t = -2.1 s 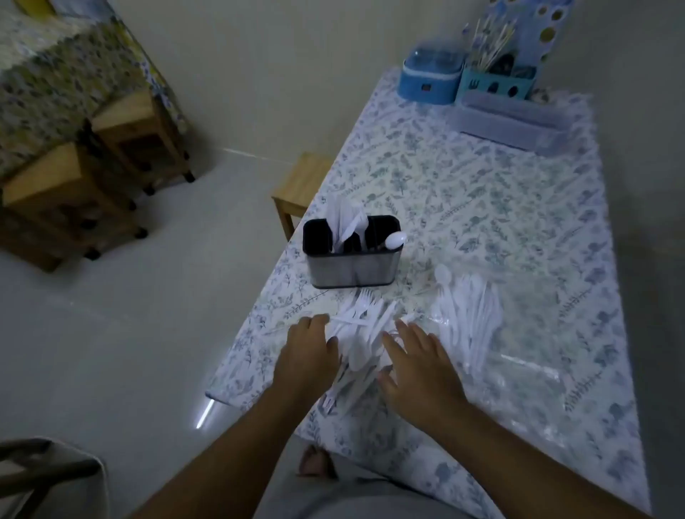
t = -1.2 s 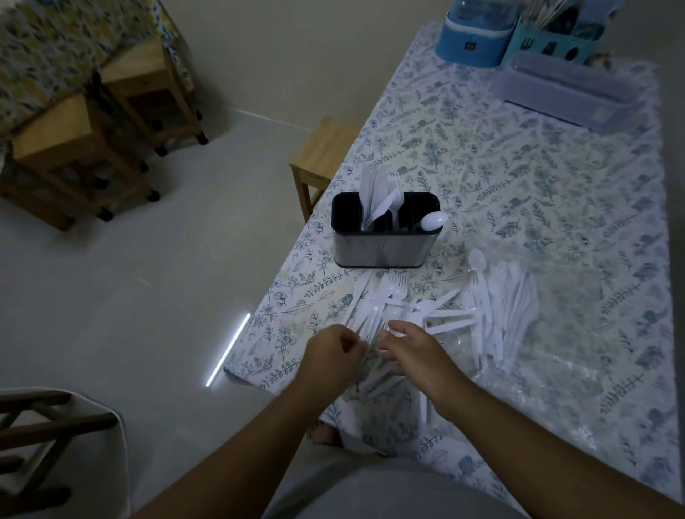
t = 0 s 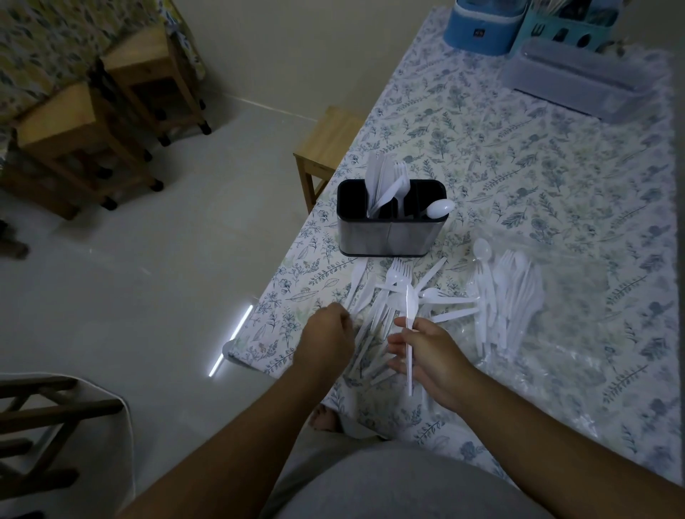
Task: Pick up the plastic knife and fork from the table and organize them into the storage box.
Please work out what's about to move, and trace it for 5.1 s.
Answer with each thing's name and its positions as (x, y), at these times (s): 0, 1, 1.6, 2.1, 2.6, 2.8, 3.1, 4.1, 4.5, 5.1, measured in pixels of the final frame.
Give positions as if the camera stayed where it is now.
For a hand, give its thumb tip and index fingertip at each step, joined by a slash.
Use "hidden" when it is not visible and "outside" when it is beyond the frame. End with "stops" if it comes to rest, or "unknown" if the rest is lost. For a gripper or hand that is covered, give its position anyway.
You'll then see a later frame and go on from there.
bunch of white plastic knives: (410, 332) (403, 326) (425, 333) (445, 329) (441, 332) (437, 332) (419, 332) (433, 339) (444, 336) (447, 343)
left hand: (350, 317)/(352, 325) (388, 334)/(390, 342) (331, 318)/(333, 324) (400, 340)/(396, 341) (347, 324)/(342, 323) (342, 329)/(341, 336) (388, 340)/(392, 345) (379, 336)/(378, 329) (357, 328)/(358, 315) (386, 343)/(382, 341)
right hand: (396, 330)/(389, 323) (389, 321)/(378, 326) (409, 330)/(401, 335) (428, 322)/(422, 338) (426, 330)/(422, 345) (420, 333)/(417, 341) (400, 333)/(391, 337) (419, 333)/(409, 337) (425, 332)/(425, 348) (427, 339)/(423, 347)

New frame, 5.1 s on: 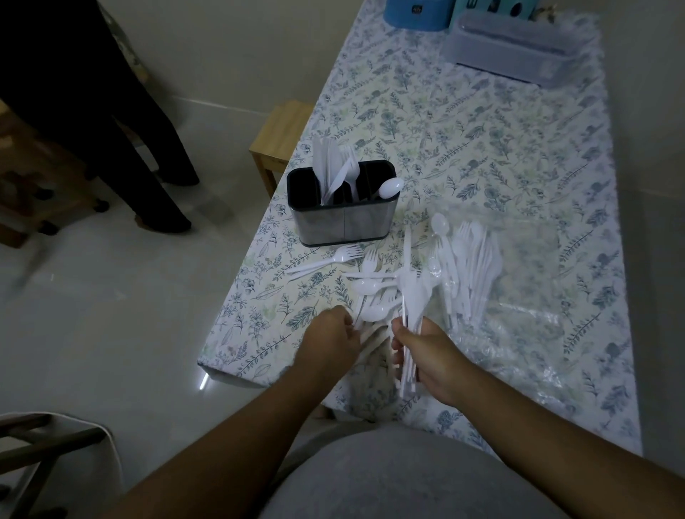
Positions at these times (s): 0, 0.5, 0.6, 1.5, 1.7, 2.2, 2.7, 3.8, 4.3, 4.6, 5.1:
bunch of white plastic knives: (413, 319) (413, 317) (415, 316) (416, 323) (415, 325) (414, 322) (413, 317) (427, 321) (429, 318) stops
left hand: (355, 328)/(351, 327) (353, 327)/(343, 339) (349, 329)/(338, 342) (359, 331)/(346, 333) (355, 328)/(345, 332) (340, 349)/(326, 344) (396, 352)/(389, 343) (374, 341)/(364, 336) (364, 304)/(339, 265) (340, 292)/(340, 280) (377, 309)/(376, 272)
right hand: (393, 318)/(391, 326) (392, 321)/(392, 333) (393, 324)/(393, 332) (395, 312)/(391, 336) (395, 315)/(390, 336) (391, 320)/(387, 334) (397, 308)/(391, 329) (396, 332)/(403, 338) (406, 311)/(404, 333) (407, 311)/(403, 332) (403, 311)/(407, 326)

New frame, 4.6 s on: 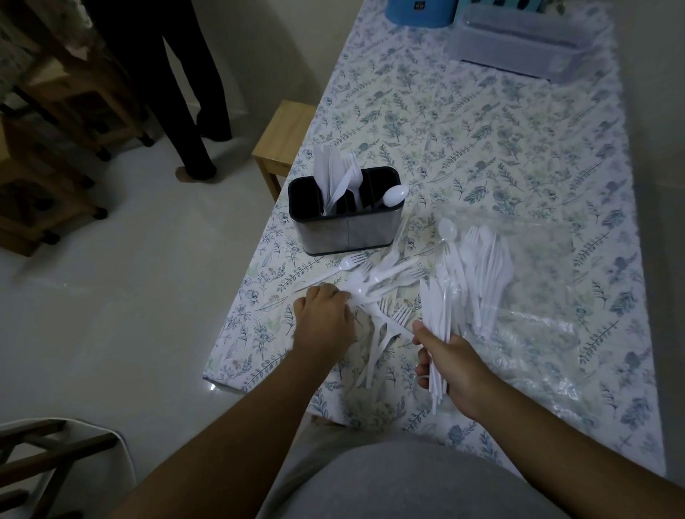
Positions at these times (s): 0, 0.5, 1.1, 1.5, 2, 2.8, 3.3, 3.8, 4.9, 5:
bunch of white plastic knives: (437, 326) (436, 325) (437, 315) (419, 262) (404, 264) (363, 236) (331, 158) (330, 188) stops
bunch of white plastic forks: (383, 305) (383, 305) (383, 305) (383, 305) (383, 305) (383, 305) (383, 305) (383, 305) (398, 309) (400, 307)
left hand: (345, 303)/(345, 290) (383, 320)/(381, 282) (379, 330)/(367, 299) (364, 278)/(400, 280) (396, 278)/(413, 287) (356, 248)/(364, 242) (325, 172)/(328, 179) (308, 212)/(294, 180) (350, 285)/(342, 285) (352, 285)/(345, 285)
right hand: (414, 323)/(410, 343) (410, 323)/(415, 338) (418, 302)/(413, 316) (393, 264)/(391, 273) (404, 273)/(396, 272) (365, 256)/(351, 264) (330, 172)/(328, 177) (358, 206)/(364, 185) (400, 323)/(396, 317) (401, 327)/(397, 311)

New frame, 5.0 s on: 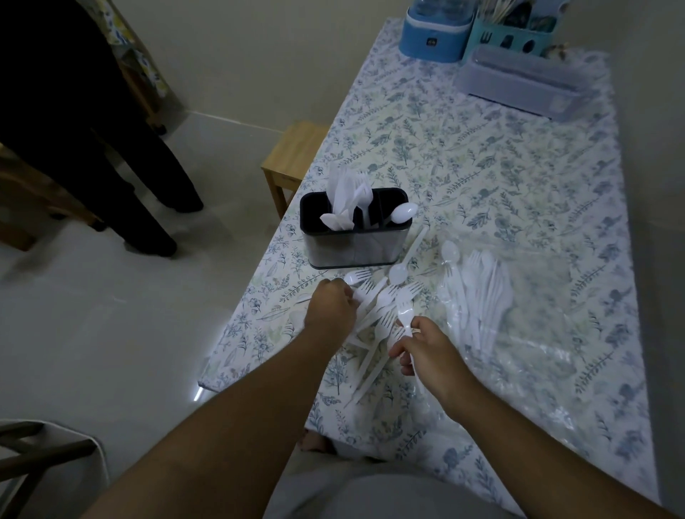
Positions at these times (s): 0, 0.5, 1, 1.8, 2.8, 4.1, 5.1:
bunch of white plastic forks: (407, 324) (416, 316) (403, 337) (413, 338) (421, 354) (416, 361) (422, 339)
left hand: (355, 300)/(348, 300) (388, 291)/(391, 286) (335, 288)/(339, 281) (336, 294)/(338, 289) (376, 350)/(375, 341) (381, 354)/(384, 340) (399, 291)/(395, 290)
right hand: (403, 344)/(399, 328) (411, 305)/(394, 302) (393, 327)/(382, 333) (405, 332)/(392, 330) (418, 352)/(407, 360) (408, 358)/(401, 354) (415, 335)/(410, 342)

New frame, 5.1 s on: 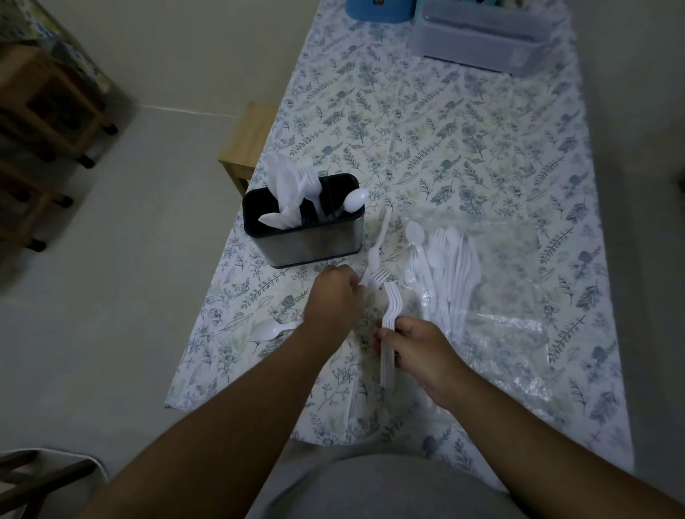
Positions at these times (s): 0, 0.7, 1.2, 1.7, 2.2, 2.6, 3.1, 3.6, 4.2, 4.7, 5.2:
bunch of white plastic forks: (390, 330) (397, 327) (396, 314) (368, 303) (328, 157) (317, 175) (318, 196) stops
white plastic spoon: (317, 322) (317, 322) (317, 322) (317, 322) (317, 322) (317, 322) (317, 322) (312, 331) (345, 301) (379, 319) (419, 304)
white plastic spoon: (271, 330) (271, 330) (271, 330) (271, 330) (271, 330) (271, 330) (271, 330) (277, 343) (322, 352) (369, 311) (422, 304)
white plastic spoon: (376, 251) (376, 251) (376, 251) (376, 251) (376, 251) (376, 251) (376, 251) (376, 251) (376, 251) (376, 251) (392, 257)
left hand: (362, 283)/(358, 282) (370, 281)/(365, 280) (387, 306)/(387, 326) (372, 307)/(365, 322) (317, 162)/(322, 144) (307, 188)/(312, 164) (277, 310)/(272, 299) (294, 321)/(295, 327) (310, 320)/(317, 318) (357, 297)/(360, 295) (375, 273)/(376, 281)
right hand: (382, 327)/(376, 336) (385, 329)/(391, 340) (392, 327)/(401, 343) (376, 316)/(359, 315) (320, 166)/(317, 153) (312, 192)/(309, 185) (336, 302)/(329, 290) (316, 343)/(310, 333) (361, 295)/(355, 295) (383, 326)/(366, 320) (430, 313)/(414, 296)

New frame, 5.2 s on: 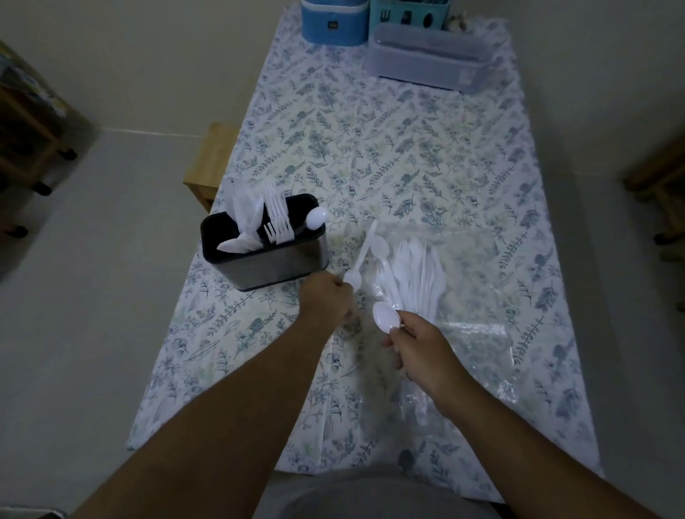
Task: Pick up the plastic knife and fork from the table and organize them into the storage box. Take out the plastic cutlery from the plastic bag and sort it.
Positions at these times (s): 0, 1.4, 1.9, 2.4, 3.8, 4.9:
white plastic spoon: (387, 318) (322, 214) (313, 220) stops
white plastic spoon: (387, 318) (320, 215) (313, 220) stops
white plastic spoon: (355, 274) (321, 214) (313, 220) stops
clear plastic bag of cutlery: (430, 310) (430, 310) (430, 310) (427, 330) (407, 323) (360, 360)
left hand: (342, 289)/(344, 297) (308, 223)/(306, 208) (287, 194)/(290, 175) (381, 426)/(395, 419) (332, 458)/(347, 413) (275, 378)/(291, 398)
right hand: (395, 327)/(380, 311) (325, 218)/(315, 193) (317, 205)/(315, 186) (423, 441)/(414, 431) (364, 402)/(362, 402) (302, 424)/(285, 392)

